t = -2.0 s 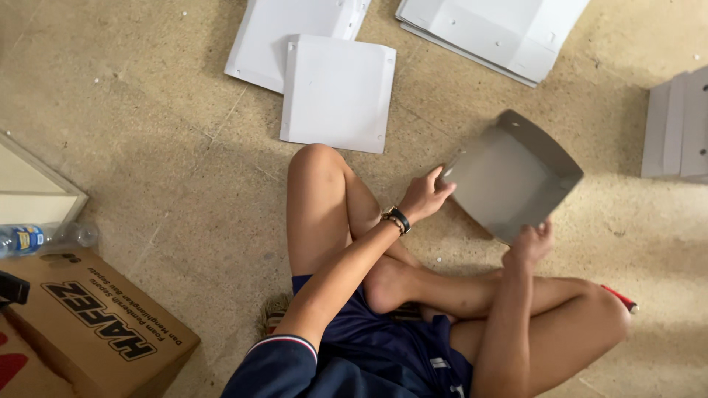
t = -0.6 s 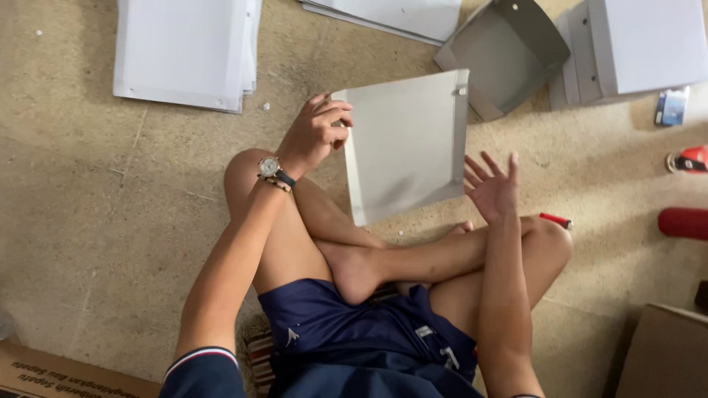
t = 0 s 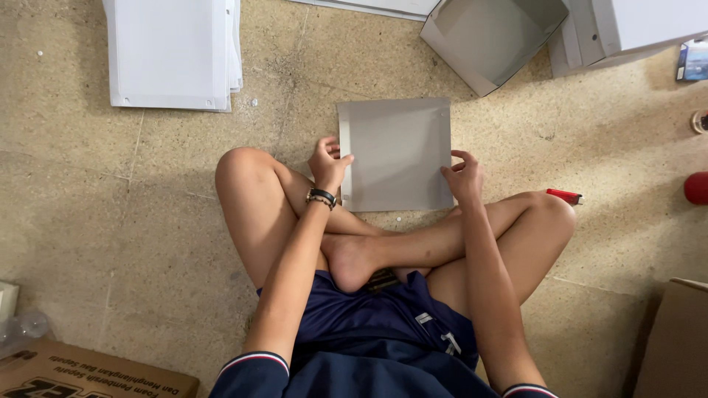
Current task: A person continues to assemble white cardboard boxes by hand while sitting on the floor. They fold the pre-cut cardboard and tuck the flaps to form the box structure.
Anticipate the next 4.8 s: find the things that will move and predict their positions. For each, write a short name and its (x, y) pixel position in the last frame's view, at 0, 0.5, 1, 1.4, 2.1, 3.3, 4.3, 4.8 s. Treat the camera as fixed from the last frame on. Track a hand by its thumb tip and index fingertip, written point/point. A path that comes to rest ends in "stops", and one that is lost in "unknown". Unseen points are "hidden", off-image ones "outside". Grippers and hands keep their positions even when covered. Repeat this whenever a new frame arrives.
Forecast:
white and grey foldable cardboard lid: (396, 155) (397, 154) (396, 146) (402, 140) (417, 133) (410, 125) (399, 110) (393, 114)
left hand: (352, 158)/(333, 140) (362, 158)/(363, 138) (354, 163)/(344, 132) (349, 170)/(347, 151) (379, 179)/(380, 173) (393, 175)/(392, 173) (435, 158)/(445, 144) (443, 154)/(445, 151)
right hand: (445, 169)/(452, 153) (433, 169)/(435, 153) (444, 172)/(443, 150) (413, 178)/(420, 157) (401, 184)/(398, 185) (420, 174)/(417, 172) (443, 163)/(449, 159) (453, 161)/(453, 151)

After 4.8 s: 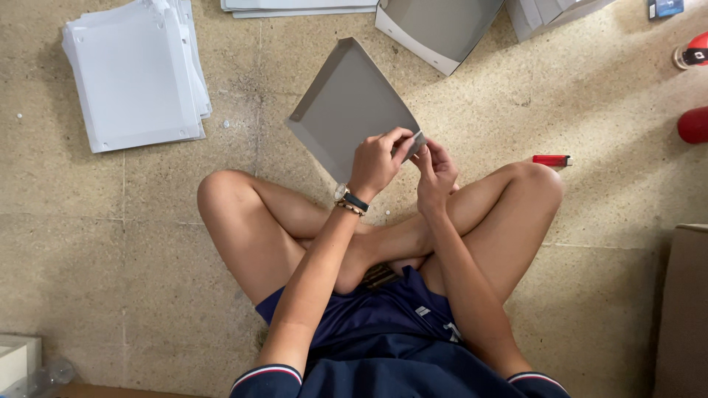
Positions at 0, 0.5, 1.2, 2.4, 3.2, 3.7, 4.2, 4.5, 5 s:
white and grey foldable cardboard lid: (354, 111) (343, 119) (342, 120) (345, 119) (350, 117) (342, 121) (328, 129) stops
left hand: (411, 142)/(412, 138) (398, 145)/(399, 143) (400, 145)/(400, 144) (407, 152)/(411, 148) (413, 149)/(417, 139) (409, 152)/(411, 143) (389, 161)/(391, 159) (388, 160)/(392, 157) (306, 189)/(316, 175)
right hand: (423, 146)/(423, 137) (411, 149)/(406, 145) (409, 148)/(406, 145) (421, 157)/(417, 152) (417, 153)/(414, 142) (414, 163)/(405, 141) (414, 162)/(413, 149) (409, 163)/(410, 151) (350, 193)/(339, 169)

